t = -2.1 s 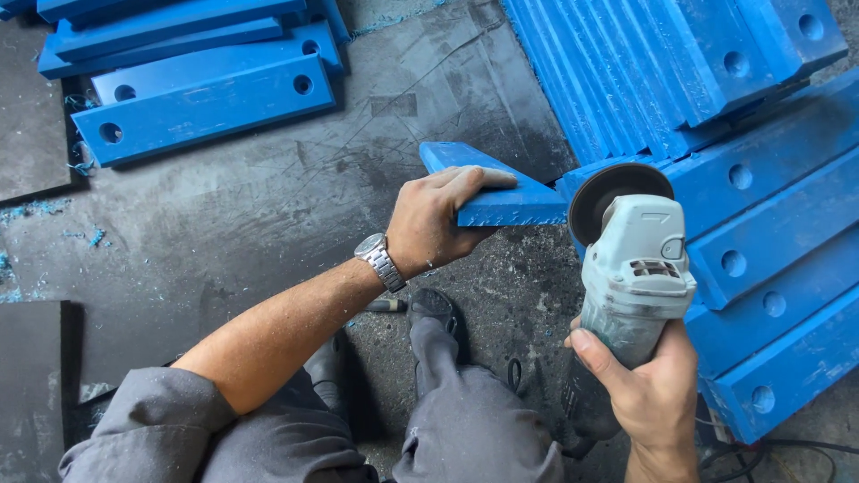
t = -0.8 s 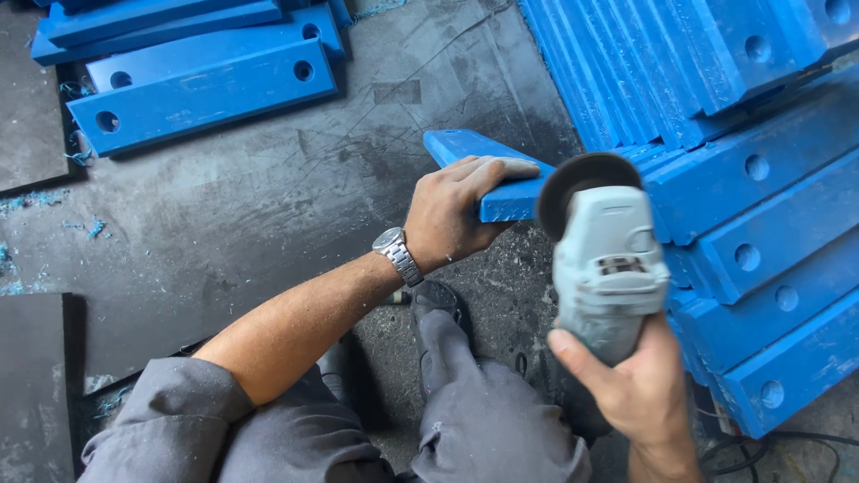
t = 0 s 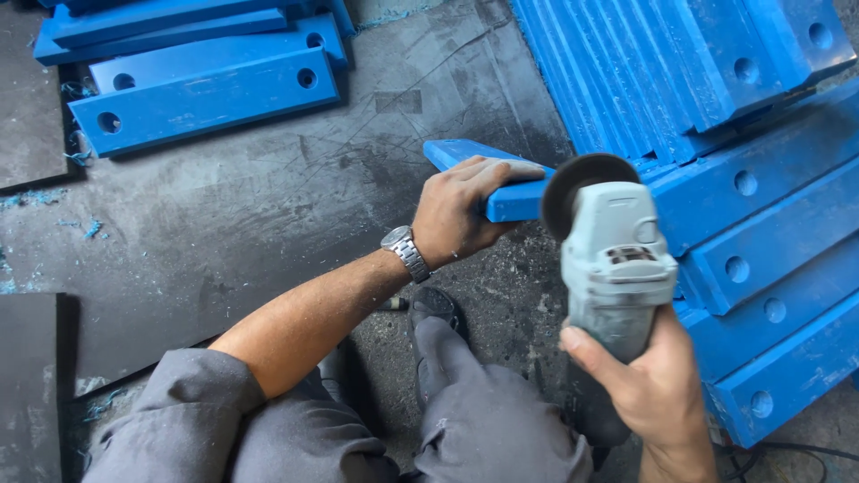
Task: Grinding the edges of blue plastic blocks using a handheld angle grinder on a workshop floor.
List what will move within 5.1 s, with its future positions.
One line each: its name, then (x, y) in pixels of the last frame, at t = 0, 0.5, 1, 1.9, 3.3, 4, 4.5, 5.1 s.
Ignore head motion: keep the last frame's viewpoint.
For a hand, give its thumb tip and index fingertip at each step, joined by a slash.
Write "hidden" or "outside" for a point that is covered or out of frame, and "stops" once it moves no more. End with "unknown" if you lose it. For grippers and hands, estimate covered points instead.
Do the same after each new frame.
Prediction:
angle grinder: (613, 278) (607, 284) (643, 286) (643, 331) (522, 252) (497, 216) (498, 211) (409, 250)
blue plastic block with two holes: (494, 174) (495, 172) (502, 174) (505, 186) (341, 226) (367, 234) (376, 233) (376, 237)
left hand: (521, 217)/(536, 171) (524, 220)/(536, 172) (529, 220)/(542, 176) (534, 244)/(559, 191) (387, 219)/(387, 197) (286, 280)/(271, 270) (293, 285)/(285, 269) (291, 288)/(286, 269)
right hand: (567, 341)/(594, 282) (563, 347)/(594, 282) (595, 347)/(613, 299) (634, 395)/(643, 316) (502, 264)/(513, 250) (477, 227)/(493, 213) (480, 223)/(496, 205) (395, 271)/(424, 244)

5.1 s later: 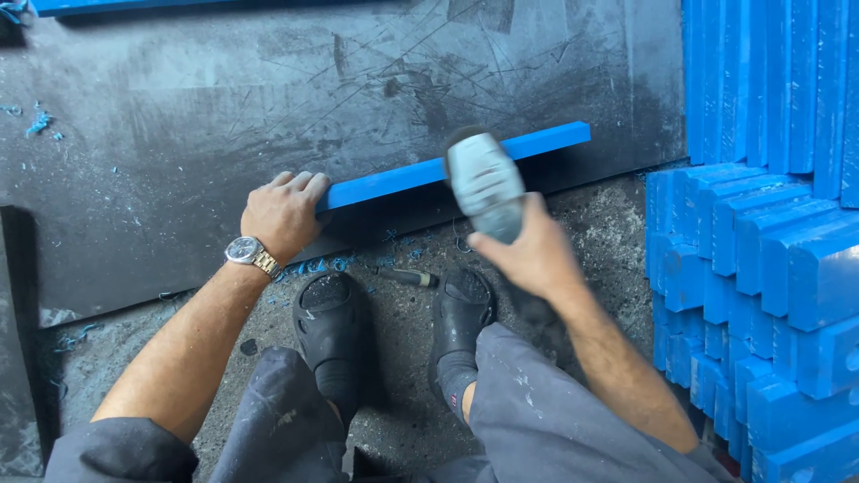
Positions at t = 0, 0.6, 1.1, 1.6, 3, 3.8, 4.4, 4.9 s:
angle grinder: (497, 212) (620, 201) (467, 214) (487, 212) (399, 235) (521, 220) (381, 248) (631, 175)
blue plastic block with two holes: (446, 170) (442, 171) (433, 164) (410, 167) (407, 170) (411, 163) (418, 167) (431, 164)
left hand: (325, 211)/(322, 185) (317, 215)/(306, 195) (280, 214)/(279, 196) (274, 219)/(267, 199) (288, 216)/(269, 194) (287, 214)/(269, 192) (291, 217)/(270, 194) (301, 212)/(282, 187)
right hand: (476, 237)/(514, 206) (600, 200)/(613, 186) (449, 241)/(489, 207) (457, 230)/(481, 199) (380, 264)/(397, 214) (497, 228)/(510, 216) (370, 276)/(386, 236) (612, 181)/(612, 179)

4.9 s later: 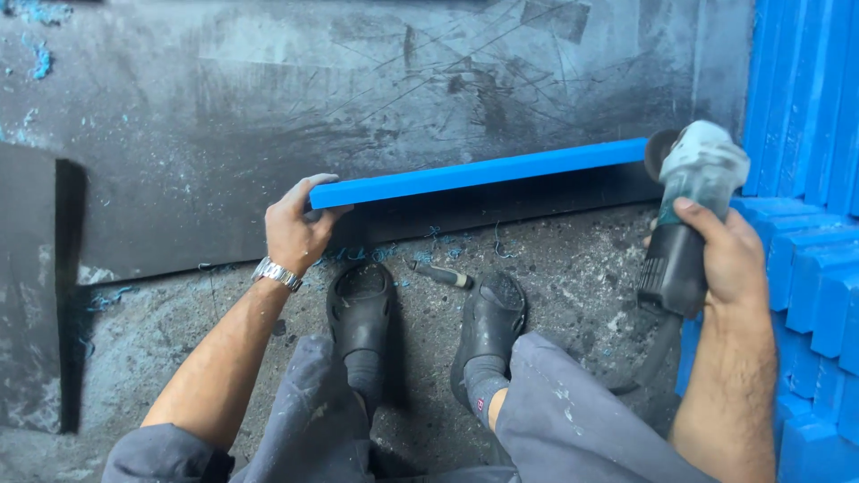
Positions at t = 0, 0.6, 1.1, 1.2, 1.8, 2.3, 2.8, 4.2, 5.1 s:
angle grinder: (690, 208) (669, 228) (755, 285) (753, 298) outside outside (765, 434) outside outside
blue plastic block with two holes: (483, 173) (473, 176) (513, 107) (545, 46) (823, 332) (740, 292) (702, 287) (710, 303) (689, 287)
left hand: (347, 206)/(331, 179) (347, 202)/(334, 175) (384, 121)/(354, 82) (429, 42)/outside (780, 370)/outside (707, 345)/(824, 309) (715, 358)/(809, 308) (701, 354)/(794, 321) (664, 319)/(754, 301)
right hand: (671, 212)/(667, 210) (652, 235)/(647, 226) (741, 306)/(733, 265) (744, 314)/(734, 273) outside/(846, 447) outside outside/(780, 432) outside/(838, 437) (851, 476)/(836, 427)

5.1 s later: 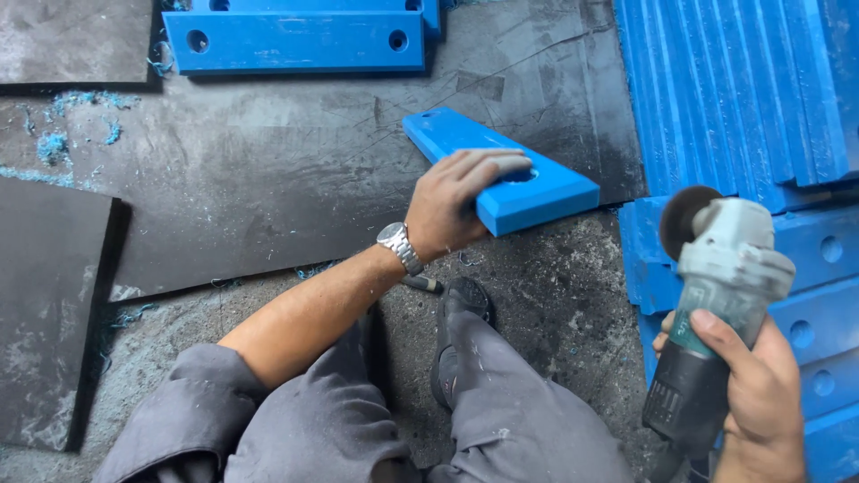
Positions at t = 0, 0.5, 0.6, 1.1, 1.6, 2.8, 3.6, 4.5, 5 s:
angle grinder: (718, 311) (655, 298) (641, 294) (565, 240) (544, 199) (579, 265) (561, 270) (551, 268) (537, 270)
blue plastic block with two holes: (499, 168) (470, 115) (424, 155) (393, 189) (415, 189) (409, 187) (405, 183) (409, 187) (392, 187)
left hand: (506, 204)/(523, 158) (457, 137)/(453, 102) (436, 161)/(441, 138) (421, 189)/(430, 171) (319, 210)/(310, 196) (292, 219)/(280, 198) (315, 214)/(304, 186) (314, 215)/(305, 193) (365, 207)/(360, 185)
right hand: (694, 320)/(688, 298) (651, 314)/(629, 303) (631, 301)/(616, 293) (547, 238)/(558, 228) (522, 205)/(539, 192) (567, 278)/(581, 264) (540, 294)/(579, 269) (528, 295)/(550, 268) (423, 282)/(423, 256)

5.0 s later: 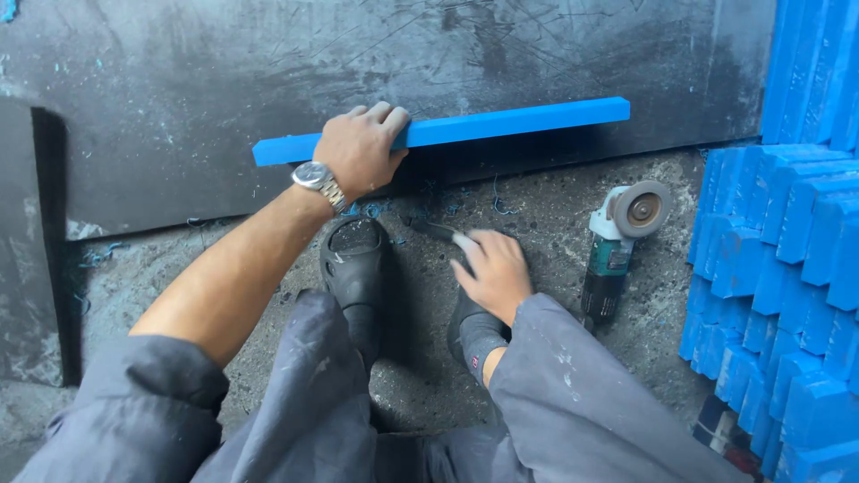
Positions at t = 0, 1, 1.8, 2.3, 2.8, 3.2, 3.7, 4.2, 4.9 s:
blue plastic block with two holes: (443, 131) (377, 163) (367, 163) (371, 157) (380, 167) (451, 144) (511, 133) (499, 128) (508, 126)
small hand deburring tool: (442, 233) (534, 143) (544, 164) (524, 116) (572, 158) (546, 137) (437, 153) (437, 156) (427, 132)
left hand: (402, 155)/(398, 122) (393, 207)/(373, 118) (388, 202)/(367, 118) (385, 202)/(371, 116) (316, 221)/(288, 134) (381, 208)/(359, 127) (389, 205)/(366, 119) (390, 202)/(364, 121) (390, 198)/(366, 117)
right hand: (463, 257)/(469, 228) (534, 153)/(540, 139) (531, 171)/(548, 174) (523, 129)/(532, 116) (564, 158)/(568, 143) (541, 145)/(548, 130) (434, 166)/(423, 152) (432, 168)/(443, 160) (429, 135)/(433, 125)

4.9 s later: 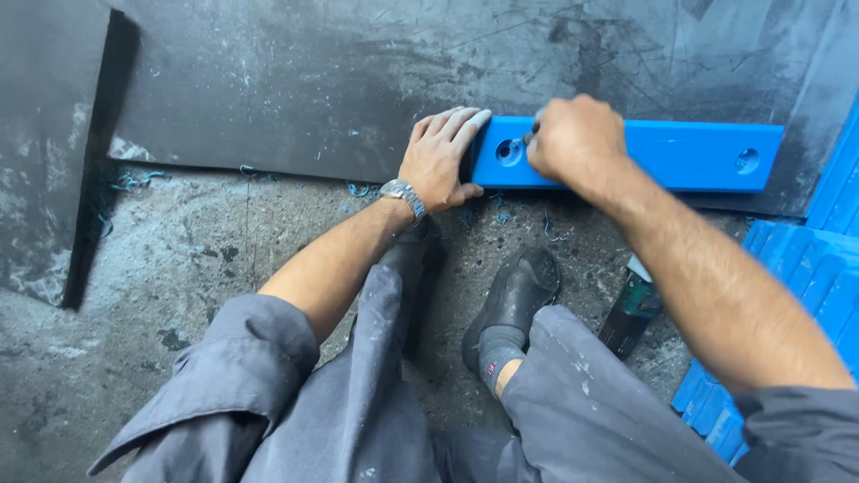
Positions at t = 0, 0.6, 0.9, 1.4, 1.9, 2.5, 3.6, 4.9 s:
blue plastic block with two holes: (627, 154) (618, 161) (582, 145) (507, 179) (460, 118) hidden hidden hidden
small hand deburring tool: (541, 138) (559, 225) (569, 256) (616, 251) (620, 185) outside outside (703, 339)
blue plastic block with two holes: hidden hidden hidden hidden hidden hidden outside (405, 194)
left hand: (477, 191)/(487, 108) (476, 201)/(501, 122) (443, 154)/(453, 171) (358, 217)/(366, 159) (267, 111)/(229, 64) outside (576, 201)/(556, 186) (415, 193)/(383, 146)
right hand: (541, 142)/(544, 133) (564, 229)/(560, 221) (555, 264)/(555, 263) (639, 206)/(602, 211) (628, 131)/(625, 149) outside/(826, 24) outside (655, 319)/(682, 299)

